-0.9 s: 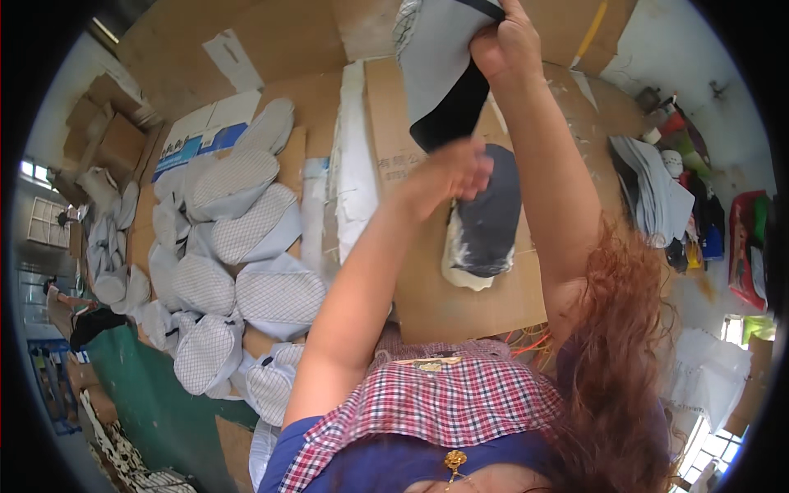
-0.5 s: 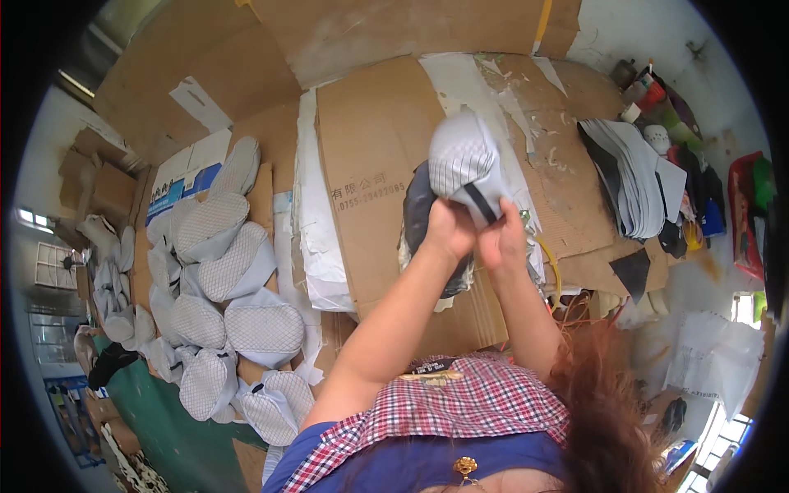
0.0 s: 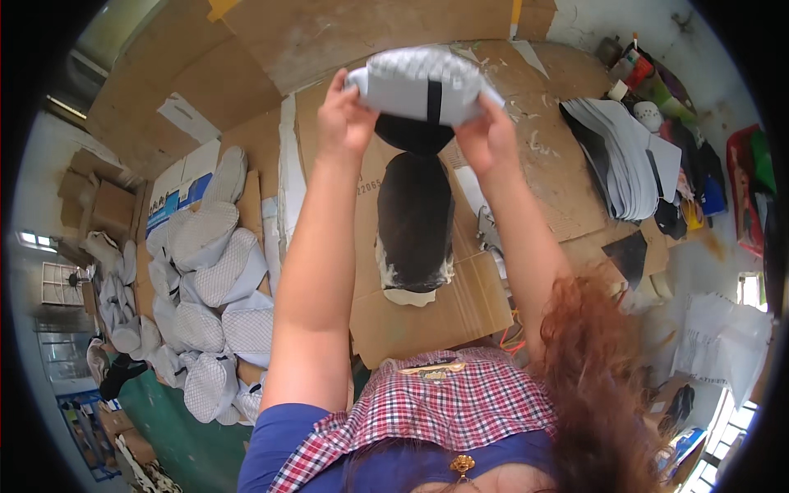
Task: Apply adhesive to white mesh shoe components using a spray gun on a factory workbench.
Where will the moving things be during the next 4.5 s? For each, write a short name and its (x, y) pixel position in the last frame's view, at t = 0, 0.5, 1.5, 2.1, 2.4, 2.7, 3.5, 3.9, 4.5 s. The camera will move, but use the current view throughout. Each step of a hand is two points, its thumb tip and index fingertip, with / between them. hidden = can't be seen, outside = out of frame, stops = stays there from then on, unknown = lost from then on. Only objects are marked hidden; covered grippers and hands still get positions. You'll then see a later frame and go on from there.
white mesh shoe component with gray sides: (422, 94) (433, 221) (420, 230) (389, 212) (397, 219) (344, 175) (400, 207) (393, 223) (393, 223)
left hand: (352, 91)/(344, 74) (384, 250)/(388, 236) (385, 178)/(376, 174) (327, 181)/(341, 184) (356, 234)/(375, 239) (312, 199)/(333, 183) (367, 256)/(372, 245) (373, 276)/(377, 268) (340, 249)/(345, 249)
right hand: (486, 94)/(475, 81) (464, 273)/(453, 262) (459, 241)/(454, 240) (439, 239)/(435, 245) (454, 201)/(446, 211) (348, 104)/(340, 111) (461, 243)/(458, 236) (457, 250)/(462, 239) (454, 249)/(456, 235)

